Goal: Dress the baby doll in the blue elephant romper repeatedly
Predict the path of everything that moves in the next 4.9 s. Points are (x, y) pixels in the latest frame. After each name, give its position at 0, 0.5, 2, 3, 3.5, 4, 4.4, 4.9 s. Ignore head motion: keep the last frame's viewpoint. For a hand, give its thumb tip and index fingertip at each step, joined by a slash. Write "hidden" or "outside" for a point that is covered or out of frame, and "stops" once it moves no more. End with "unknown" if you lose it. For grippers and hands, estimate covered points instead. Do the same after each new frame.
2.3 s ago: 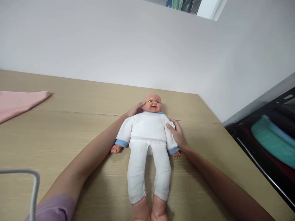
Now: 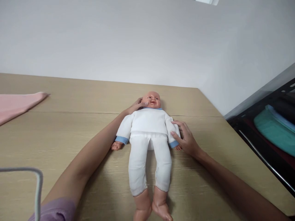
left hand: (147, 103)/(146, 99) (147, 103)/(147, 99) (137, 96)/(137, 97) unknown
right hand: (172, 132)/(172, 124) (172, 132)/(172, 124) (183, 123)/(181, 121) outside (190, 191)/(189, 192) unknown

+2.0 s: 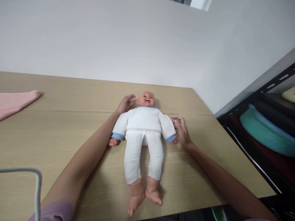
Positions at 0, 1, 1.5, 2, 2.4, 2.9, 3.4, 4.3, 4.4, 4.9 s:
blue elephant romper: hidden outside outside outside outside outside hidden (148, 212) (150, 204) (146, 160)
right hand: (176, 121)/(174, 119) (191, 220)/(190, 216) (182, 184)/(182, 185) unknown

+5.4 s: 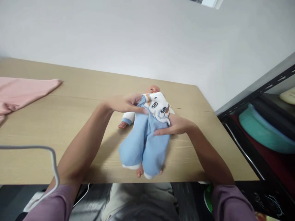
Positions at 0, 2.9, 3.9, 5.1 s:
blue elephant romper: (148, 134) (162, 148) (146, 171) (148, 155)
left hand: (151, 116)/(148, 114) (155, 139)/(150, 130) (136, 166)/(138, 164) (130, 154)/(133, 145)
right hand: (155, 135)/(147, 118) (159, 141)/(155, 140) (143, 168)/(139, 161) (150, 158)/(146, 150)

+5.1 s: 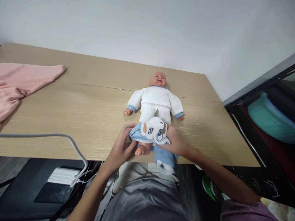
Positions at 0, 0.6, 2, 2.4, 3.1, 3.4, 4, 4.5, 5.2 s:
blue elephant romper: (153, 139) (158, 130) (163, 135) (161, 134) (160, 129) (160, 127) (164, 138) (165, 144) (167, 141)
left hand: (137, 138)/(140, 130) (145, 132)/(145, 126) (157, 136)/(165, 131) (158, 131)/(162, 131) (161, 125)/(163, 126) (150, 132)/(163, 128) (170, 134)/(171, 132) (164, 145)/(163, 138) (174, 145)/(171, 132)
right hand: (156, 142)/(152, 135) (160, 129)/(158, 122) (175, 134)/(170, 133) (178, 146)/(168, 141) (179, 140)/(165, 133) (178, 127)/(163, 125) (170, 145)/(170, 138) (177, 152)/(175, 146) (176, 147)/(182, 139)

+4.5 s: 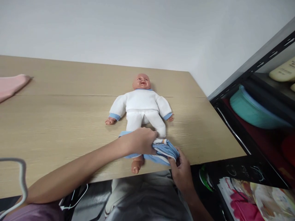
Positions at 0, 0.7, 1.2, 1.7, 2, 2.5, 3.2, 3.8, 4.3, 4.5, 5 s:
blue elephant romper: (156, 150) (157, 147) (154, 140) (151, 136) (149, 128) (147, 126) (147, 123) (145, 125) (147, 125) (146, 124) (148, 126)
left hand: (154, 152)/(153, 144) (164, 151)/(161, 137) (156, 139)/(158, 136) (135, 141)/(134, 137) (136, 119)/(135, 115) (136, 111)/(134, 111) (131, 108)/(132, 109) (133, 108)/(130, 107) (133, 106)/(132, 109) (131, 105)/(132, 109) (133, 107)/(134, 109)
right hand: (169, 156)/(167, 150) (168, 152)/(173, 141) (168, 143)/(169, 136) (165, 119)/(165, 121) (161, 109)/(161, 112) (157, 111)/(159, 113) (162, 107)/(159, 106) (160, 109)/(161, 110) (159, 108)/(161, 113) (163, 106)/(160, 106) (163, 105)/(160, 105)

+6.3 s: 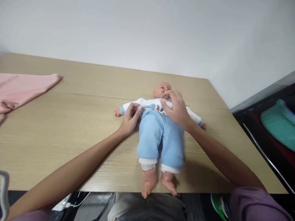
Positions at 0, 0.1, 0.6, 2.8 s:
right hand: (163, 100)/(162, 99) (148, 97)/(147, 96) (138, 103)/(134, 97) (163, 97)/(168, 96)

